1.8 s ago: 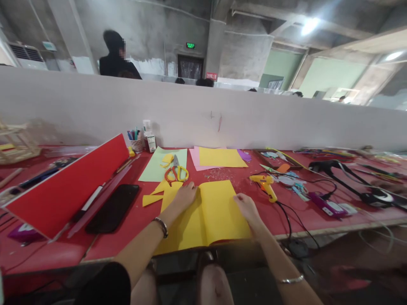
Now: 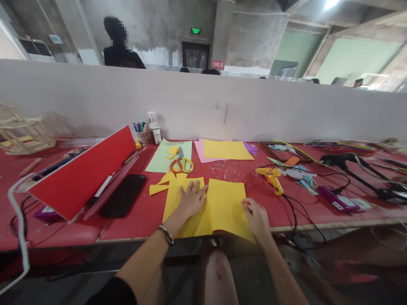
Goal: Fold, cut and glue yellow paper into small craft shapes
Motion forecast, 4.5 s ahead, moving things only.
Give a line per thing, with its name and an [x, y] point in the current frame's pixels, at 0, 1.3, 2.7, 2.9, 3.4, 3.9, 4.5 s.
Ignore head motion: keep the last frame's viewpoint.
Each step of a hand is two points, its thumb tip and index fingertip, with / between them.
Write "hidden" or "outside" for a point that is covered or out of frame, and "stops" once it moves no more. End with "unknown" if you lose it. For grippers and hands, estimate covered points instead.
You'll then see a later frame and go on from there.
yellow paper half-sheet: [187, 208] [186, 203] [186, 203] [186, 203] [187, 204] [185, 201] [200, 167]
yellow paper half-sheet: [229, 208] [232, 208] [216, 137] [216, 147] [213, 152] stops
left hand: [203, 195]/[207, 187] [209, 210]/[209, 196] [215, 218]/[210, 197] [215, 218]/[210, 197] [210, 227]/[208, 198] [169, 219]/[186, 206] [184, 161]/[185, 162]
right hand: [244, 204]/[242, 205] [248, 211]/[245, 210] [227, 150]/[223, 142] [216, 160]/[215, 152] [208, 164]/[210, 155] [213, 165]/[208, 164] [214, 167]/[211, 166]

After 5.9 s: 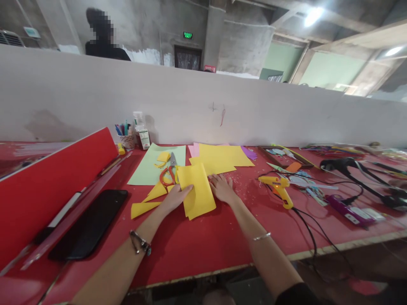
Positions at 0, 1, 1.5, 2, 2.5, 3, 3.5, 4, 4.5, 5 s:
yellow paper half-sheet: [197, 191] [197, 192] [199, 187] [199, 183] stops
left hand: [194, 187]/[195, 185] [197, 186]/[197, 189] [199, 190]/[200, 193] [202, 194]/[200, 199] [198, 190]/[195, 199] [201, 193]/[194, 203] [201, 192]/[192, 204] [202, 194]/[192, 207] [202, 204]/[196, 203] [200, 192]/[195, 195]
right hand: [208, 183]/[206, 177] [208, 165]/[199, 169] [199, 177]/[199, 175] stops

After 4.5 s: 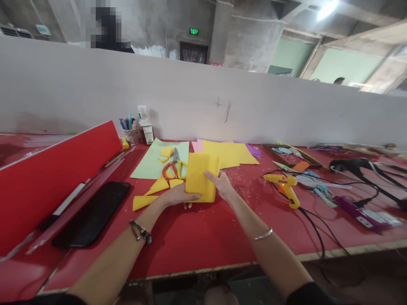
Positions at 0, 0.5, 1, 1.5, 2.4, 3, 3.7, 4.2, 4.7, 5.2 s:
left hand: [204, 199]/[198, 198] [203, 187]/[197, 190] [202, 185]/[193, 200] [202, 184]/[192, 203] [204, 186]/[198, 199] [204, 193]/[193, 202] [204, 192]/[190, 206] [204, 192]/[192, 207] [202, 189]/[191, 207] [202, 189]/[191, 208]

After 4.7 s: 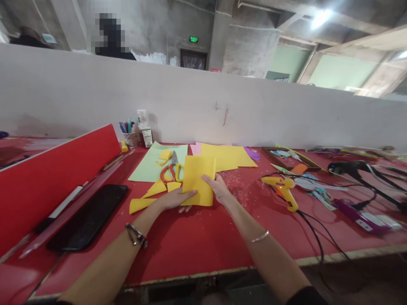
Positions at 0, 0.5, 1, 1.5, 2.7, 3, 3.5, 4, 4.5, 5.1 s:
yellow paper half-sheet: [198, 180] [198, 180] [199, 181] [198, 180] [198, 184] [199, 185] [197, 183] [196, 179] [195, 177] [191, 172]
left hand: [199, 192]/[188, 210] [199, 191]/[188, 211] [201, 192]/[188, 207] [201, 191]/[187, 206] [197, 196]/[186, 207] [195, 197]/[187, 207] [194, 195]/[185, 207] [193, 191]/[188, 204] [192, 189]/[188, 201] [188, 184]/[186, 196]
right hand: [201, 176]/[200, 173] [205, 172]/[202, 172] [204, 172]/[200, 172] [204, 172]/[201, 171] [212, 166]/[208, 169] [216, 164]/[212, 169] [209, 168]/[200, 171] [204, 173]/[195, 179] [201, 175]/[194, 180] [200, 180]/[204, 197]

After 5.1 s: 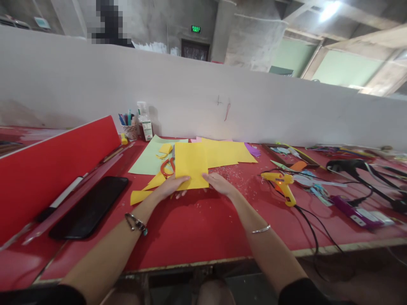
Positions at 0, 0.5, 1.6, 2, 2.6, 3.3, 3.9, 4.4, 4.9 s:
yellow paper half-sheet: [191, 166] [190, 165] [193, 190] [190, 202] [195, 195] [203, 202] [182, 201] [187, 202] [210, 195]
left hand: [189, 178]/[186, 190] [188, 177]/[187, 188] [158, 157]/[165, 151] [195, 184]/[193, 186] [150, 181]/[147, 186] [192, 182]/[175, 191] [170, 177]/[151, 181] [186, 181]/[184, 184] [162, 162]/[163, 167]
right hand: [201, 174]/[204, 191] [199, 176]/[206, 190] [203, 174]/[203, 179] [197, 182]/[200, 188] [204, 175]/[208, 181] [195, 184]/[193, 190] [230, 175]/[226, 179] [199, 184]/[198, 187] [222, 178]/[225, 186]

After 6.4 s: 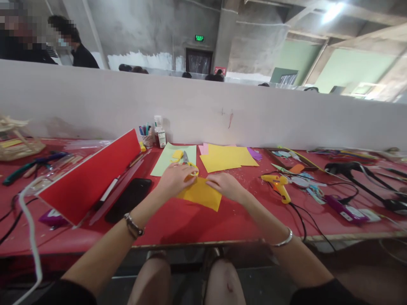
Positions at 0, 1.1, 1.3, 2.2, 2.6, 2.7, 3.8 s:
yellow paper half-sheet: [200, 192] [208, 185] [204, 184] [211, 191] [215, 204] [215, 204] [214, 207]
left hand: [195, 175]/[196, 173] [192, 172]/[194, 178] [194, 175]/[195, 176] [206, 172]/[199, 184] [188, 193]/[189, 180] [192, 195]/[199, 185] [209, 196]/[208, 187]
right hand: [205, 181]/[207, 186] [212, 180]/[210, 186] [213, 179]/[210, 185] [216, 178]/[211, 179] [233, 191]/[232, 195] [231, 191]/[230, 194] [235, 201]/[233, 191]

